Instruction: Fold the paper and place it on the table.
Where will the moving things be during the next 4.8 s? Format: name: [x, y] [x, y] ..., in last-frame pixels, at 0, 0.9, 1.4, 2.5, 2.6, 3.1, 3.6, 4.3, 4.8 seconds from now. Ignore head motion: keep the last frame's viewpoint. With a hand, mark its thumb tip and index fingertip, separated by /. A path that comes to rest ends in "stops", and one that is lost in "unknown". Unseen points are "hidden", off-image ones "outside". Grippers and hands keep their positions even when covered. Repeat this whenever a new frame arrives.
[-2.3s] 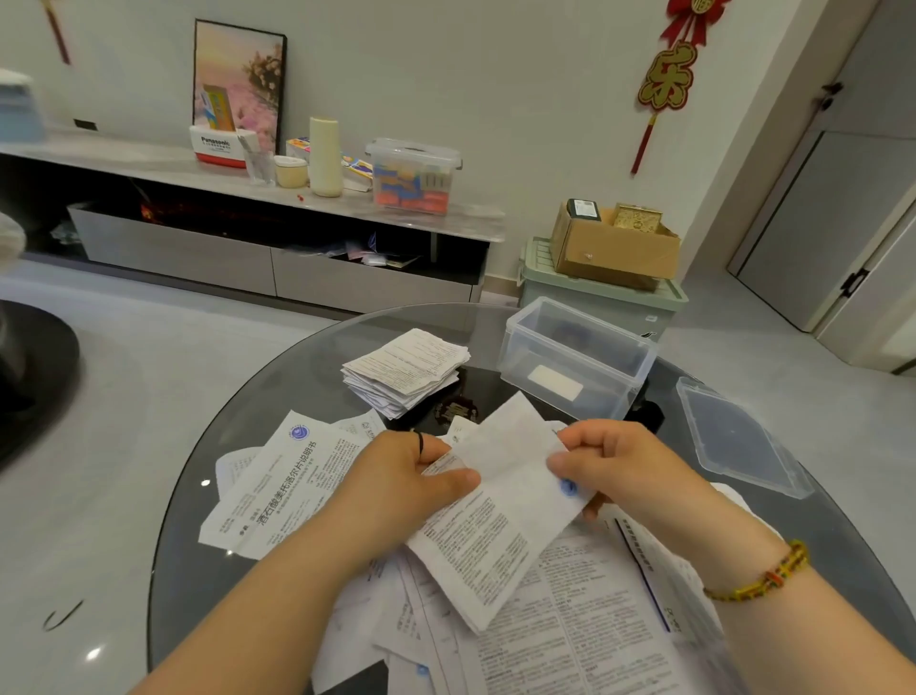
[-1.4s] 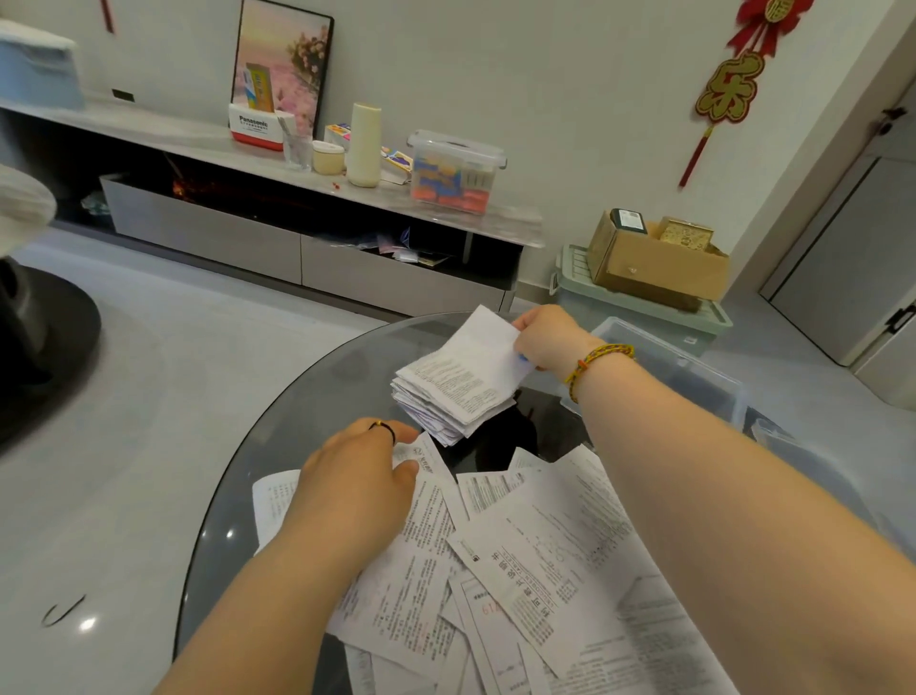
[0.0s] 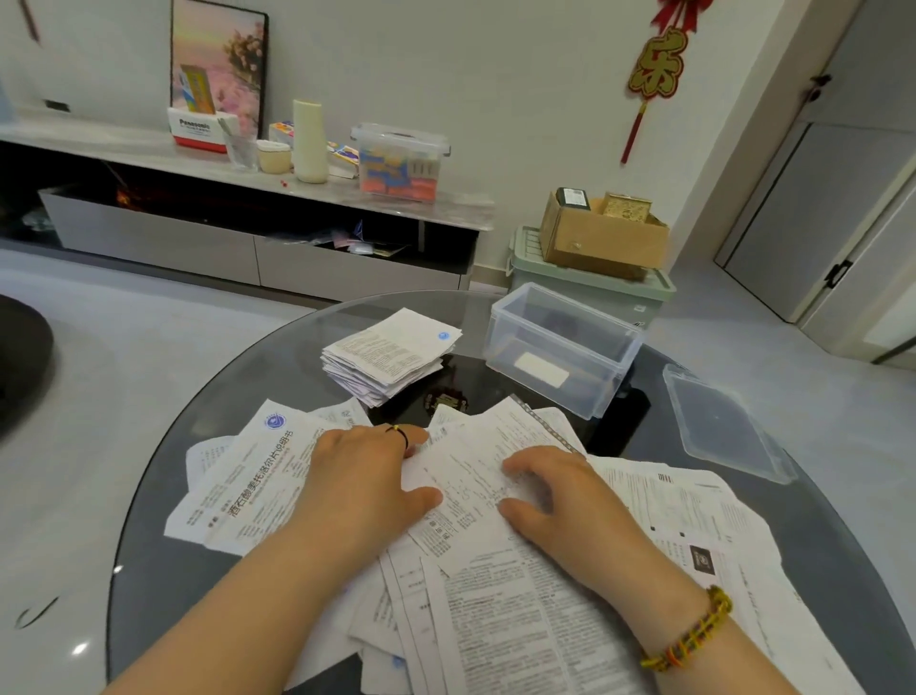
narrow leaflet with dark edge band and blank back: [469, 480] [504, 411] [513, 472] [498, 516] [501, 528] [494, 486] [491, 402] [395, 325] [385, 348]
left hand: [451, 459]/[439, 393] [433, 425]/[440, 415] [462, 448]/[478, 441] [469, 445]/[479, 461] [483, 468]/[487, 462] [453, 459]/[462, 462] [434, 391]/[446, 399] [362, 417]/[342, 370] [363, 416]/[345, 367]
right hand: [491, 485]/[489, 441] [549, 423]/[526, 411] [530, 458]/[517, 446] [529, 444]/[519, 440] [526, 457]/[523, 457] [525, 455]/[518, 452] [535, 411]/[531, 412] [438, 298]/[414, 309] [422, 323]/[413, 326]

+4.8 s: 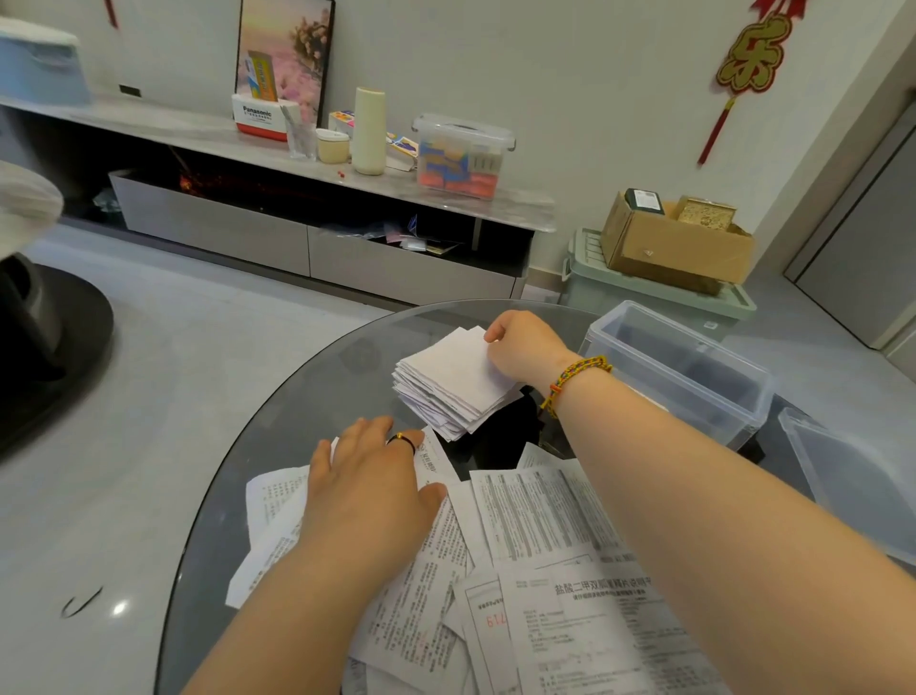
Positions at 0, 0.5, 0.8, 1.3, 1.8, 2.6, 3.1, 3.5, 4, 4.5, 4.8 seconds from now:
two-column printed leaflet: [608, 633] [608, 633] [608, 633] outside [630, 590] [599, 524] [628, 585] [619, 575] [615, 539] [622, 547] [669, 465]
left hand: [442, 454]/[421, 391] [465, 446]/[456, 406] [556, 532]/[526, 505] [578, 622]/[568, 558] [591, 554]/[602, 531] [556, 527]/[629, 545] [547, 534]/[621, 567] [563, 530]/[586, 506] [554, 512]/[562, 492] [526, 455]/[551, 459] [447, 458]/[461, 420]
right hand: [503, 342]/[490, 343] [543, 339]/[524, 335] [631, 531]/[627, 509] [669, 600]/[668, 550] [769, 481]/[796, 481] [706, 557]/[680, 530] [724, 564]/[731, 557] [763, 506]/[694, 522] [694, 566]/[676, 566] [721, 538]/[694, 531] [754, 459]/[732, 446]

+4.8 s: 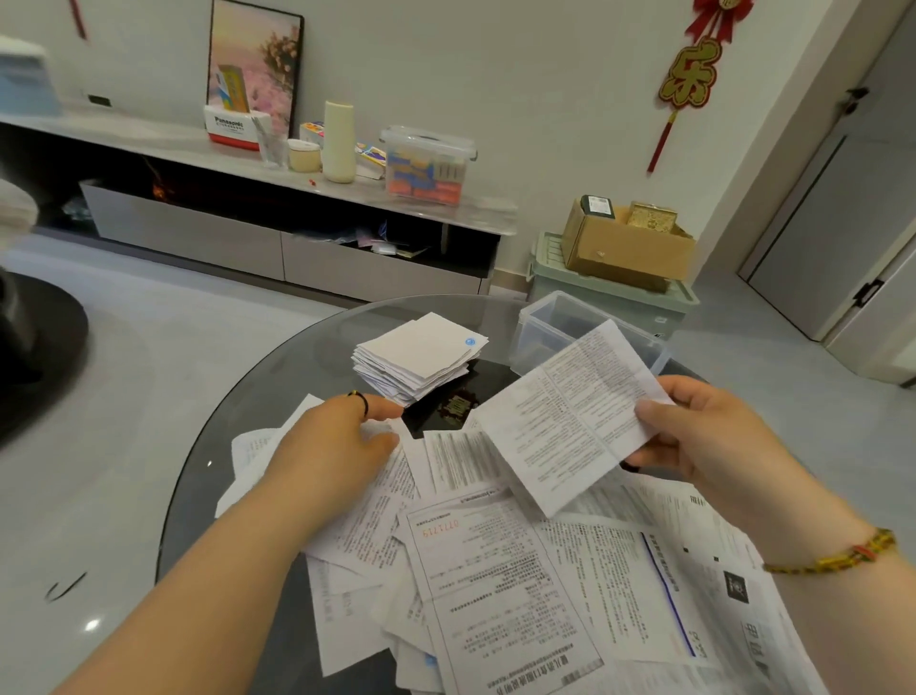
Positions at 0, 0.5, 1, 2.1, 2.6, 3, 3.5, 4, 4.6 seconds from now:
two-column printed leaflet: [572, 416] [436, 316] [421, 342] stops
bordered leaflet with red stamp: [498, 595] [498, 595] [498, 595] [498, 595] [498, 595] [500, 603] [527, 494] [523, 473] [537, 501]
left hand: [392, 413]/[405, 385] [398, 463]/[394, 388] [403, 460]/[399, 385] [434, 435]/[426, 387] [490, 529]/[485, 465] [489, 525]/[489, 451] [505, 485]/[515, 463] [481, 458]/[513, 473] [490, 460]/[518, 471]
right hand: [629, 404]/[611, 393] [487, 318]/[468, 309] [477, 330]/[464, 326] [491, 336]/[477, 327] [514, 491]/[511, 450] [506, 518]/[512, 455] [573, 457]/[572, 428] [555, 472]/[540, 478] [561, 474]/[563, 468]

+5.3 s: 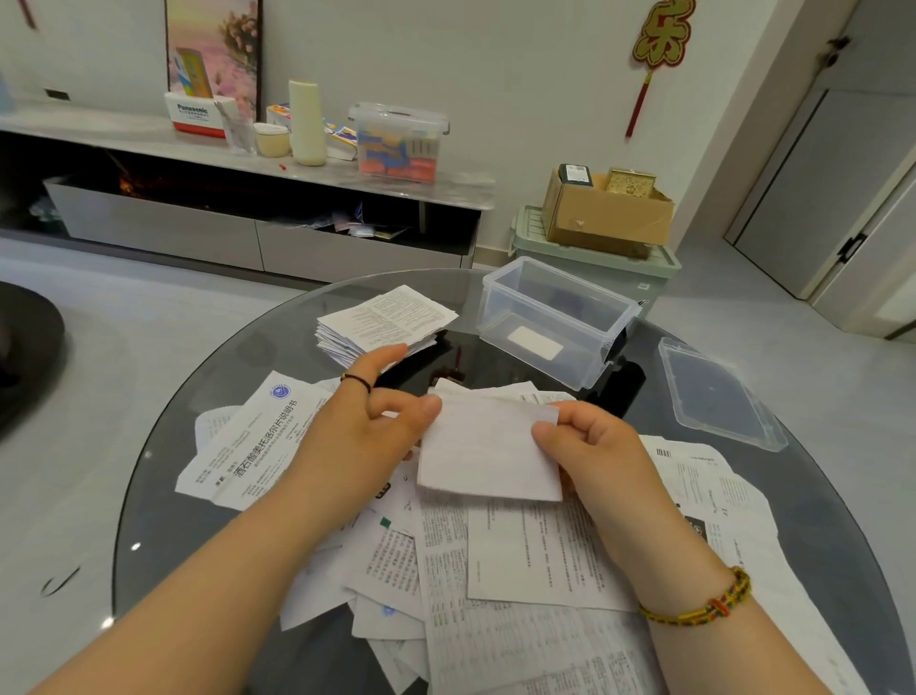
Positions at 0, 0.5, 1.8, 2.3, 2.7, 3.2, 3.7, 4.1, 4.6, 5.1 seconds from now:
bordered leaflet with red stamp: [490, 449] [525, 378] [382, 324] stops
small leaflet with blue stripe: [544, 552] [544, 552] [544, 552] [544, 552] [544, 552] [569, 555] [517, 398] [488, 418] [492, 429] [486, 448]
left hand: [436, 389]/[421, 340] [475, 503]/[460, 398] [376, 409]/[356, 350] [402, 405]/[394, 351] [511, 520]/[512, 432] [508, 524]/[511, 429] [451, 383]/[472, 391] [437, 411]/[462, 412] [428, 422]/[462, 421] [439, 418]/[444, 392]
right hand: [527, 419]/[516, 421] [559, 365]/[538, 350] [412, 291]/[404, 278] [444, 295]/[425, 282] [525, 444]/[514, 418] [537, 496]/[539, 491] [544, 398]/[550, 408] [517, 425]/[516, 430] [525, 420]/[518, 418] [537, 392]/[515, 393]

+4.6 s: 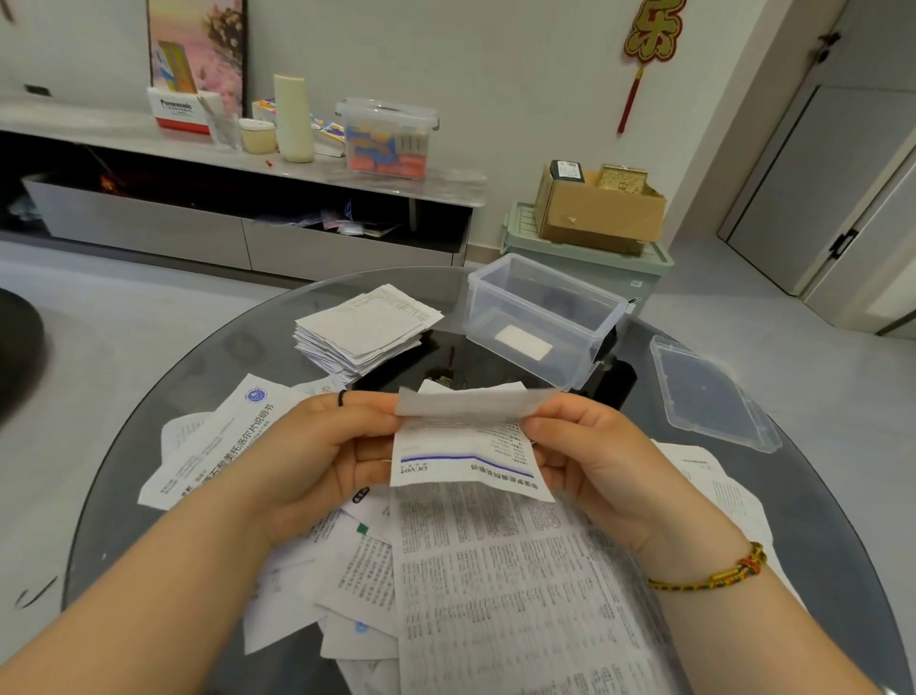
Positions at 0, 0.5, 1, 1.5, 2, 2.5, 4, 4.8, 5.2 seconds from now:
small leaflet with blue stripe: [468, 437] [465, 457] [459, 453] [439, 360] [346, 308] [338, 309] [382, 329] stops
large densely printed leaflet: [515, 580] [515, 580] [515, 580] [515, 580] [515, 580] [515, 580] [530, 560] [531, 479] [591, 566]
left hand: [406, 428]/[439, 428] [418, 423]/[423, 396] [412, 410]/[416, 398] [319, 373]/[332, 352] [342, 413]/[330, 354] [345, 418]/[332, 354] [461, 475]/[470, 460] [426, 453]/[445, 443] [413, 470]/[439, 459]
right hand: [509, 424]/[500, 423] [522, 395]/[498, 396] [503, 431]/[500, 441] [496, 345]/[474, 342] [408, 290]/[381, 287] [399, 293]/[392, 284] [526, 468]/[539, 407] [595, 437]/[579, 427] [597, 461]/[589, 432]

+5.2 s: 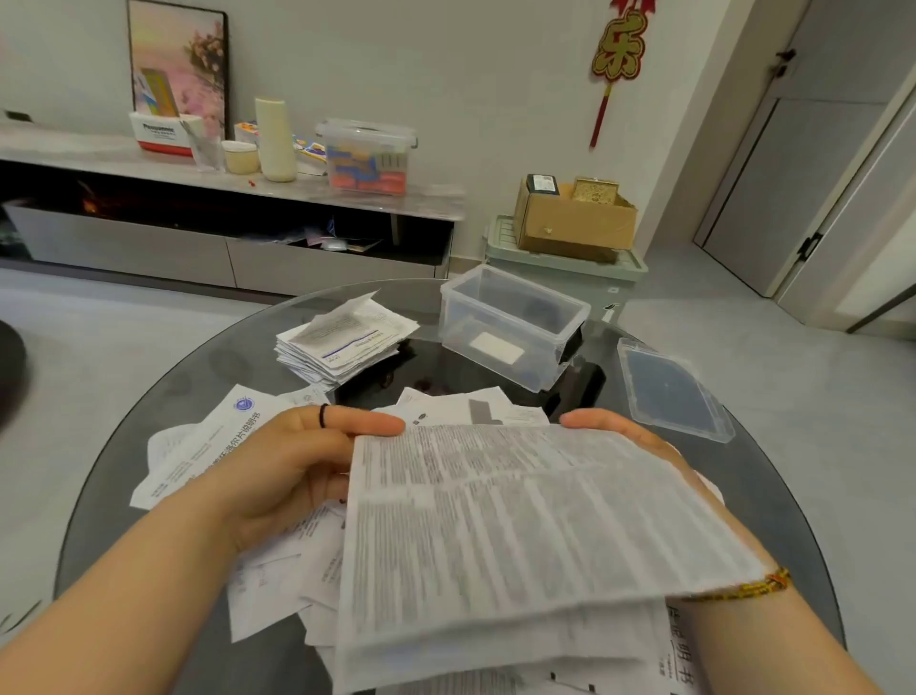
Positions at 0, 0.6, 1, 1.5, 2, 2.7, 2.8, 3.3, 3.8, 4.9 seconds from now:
large densely printed leaflet: [522, 530] [474, 471] [480, 436] [486, 435] [510, 452] [506, 446] [492, 462] [482, 472] [490, 513] [460, 396]
left hand: [384, 466]/[403, 453] [363, 406]/[365, 376] [395, 436]/[415, 450] [386, 430]/[413, 432] [360, 461]/[400, 440] [447, 441]/[465, 434] [441, 433]/[465, 438] [435, 459]/[458, 453] [459, 480]/[459, 437] [335, 367]/[352, 368]
right hand: [548, 449]/[545, 425] [562, 403]/[531, 433] [560, 424]/[538, 425] [554, 438]/[537, 424] [598, 406]/[575, 403] [510, 456]/[490, 447] [501, 464]/[475, 455] [492, 470]/[466, 458] [503, 448]/[488, 455] [494, 385]/[476, 376]

